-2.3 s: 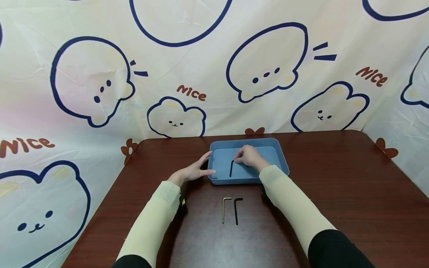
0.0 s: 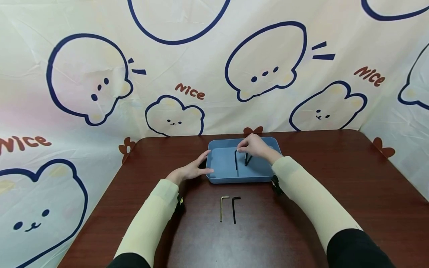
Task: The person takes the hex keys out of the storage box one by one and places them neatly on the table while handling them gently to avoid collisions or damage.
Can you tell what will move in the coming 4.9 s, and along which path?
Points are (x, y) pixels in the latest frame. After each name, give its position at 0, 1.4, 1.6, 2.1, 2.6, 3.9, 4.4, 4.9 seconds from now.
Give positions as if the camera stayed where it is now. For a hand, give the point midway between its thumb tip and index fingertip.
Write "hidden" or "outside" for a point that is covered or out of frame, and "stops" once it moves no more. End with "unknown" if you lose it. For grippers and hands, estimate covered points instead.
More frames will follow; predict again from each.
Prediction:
black hex key: (236, 159) (241, 170) (242, 173) (244, 179) (245, 191) (245, 209) stops
right hand: (233, 151) (238, 162) (239, 165) (240, 171) (241, 180) (242, 197) stops

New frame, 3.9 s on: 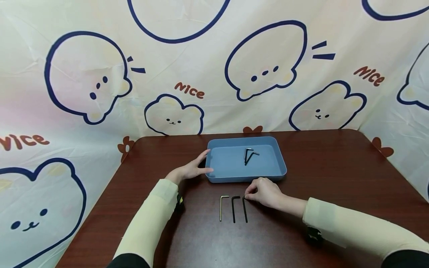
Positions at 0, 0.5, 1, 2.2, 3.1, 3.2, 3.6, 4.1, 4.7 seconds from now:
right hand: (242, 196) (242, 196) (242, 196) (240, 168) (249, 149) (249, 149) (247, 149) (249, 152) (250, 154)

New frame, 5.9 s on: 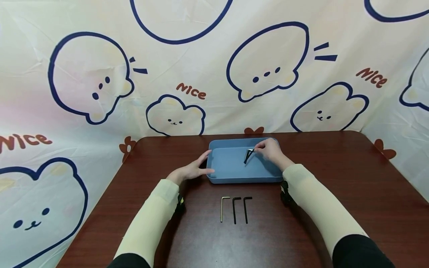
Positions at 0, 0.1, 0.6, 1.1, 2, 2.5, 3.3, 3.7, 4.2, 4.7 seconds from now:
black hex key: (249, 156) (250, 154) (250, 152) (250, 154) (253, 162) (256, 170) (256, 198) (257, 208) stops
right hand: (251, 149) (251, 149) (250, 147) (249, 148) (252, 153) (255, 162) (254, 188) (254, 198) stops

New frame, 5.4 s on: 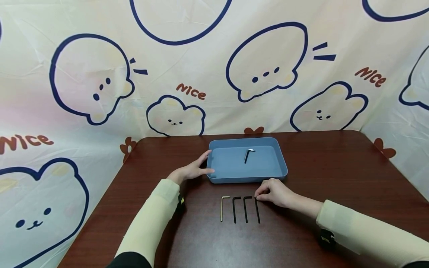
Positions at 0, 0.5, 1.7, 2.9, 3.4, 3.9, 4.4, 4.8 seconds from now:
right hand: (251, 198) (251, 194) (243, 152) (248, 151) (248, 152) stops

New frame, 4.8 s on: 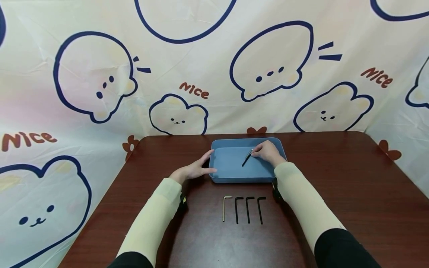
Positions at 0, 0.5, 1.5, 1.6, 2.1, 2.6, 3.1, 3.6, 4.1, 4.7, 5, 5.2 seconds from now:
black hex key: (247, 159) (248, 160) (253, 155) (253, 155) (256, 155) (260, 158) (262, 167) (267, 175) (270, 190) (270, 209) stops
right hand: (248, 154) (248, 154) (252, 149) (253, 148) (254, 147) (257, 150) (258, 159) (265, 166) (267, 182) (266, 197) stops

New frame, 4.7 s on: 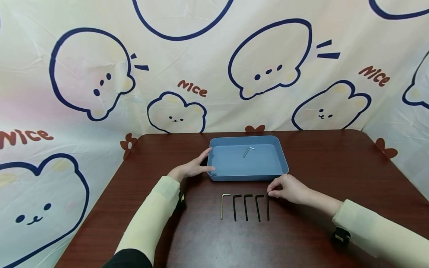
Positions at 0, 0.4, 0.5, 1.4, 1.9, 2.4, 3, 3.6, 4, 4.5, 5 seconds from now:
right hand: (264, 194) (263, 196) (263, 196) (262, 196) (262, 195) (257, 180) (249, 157) (243, 148) (243, 141) (238, 142) (234, 148)

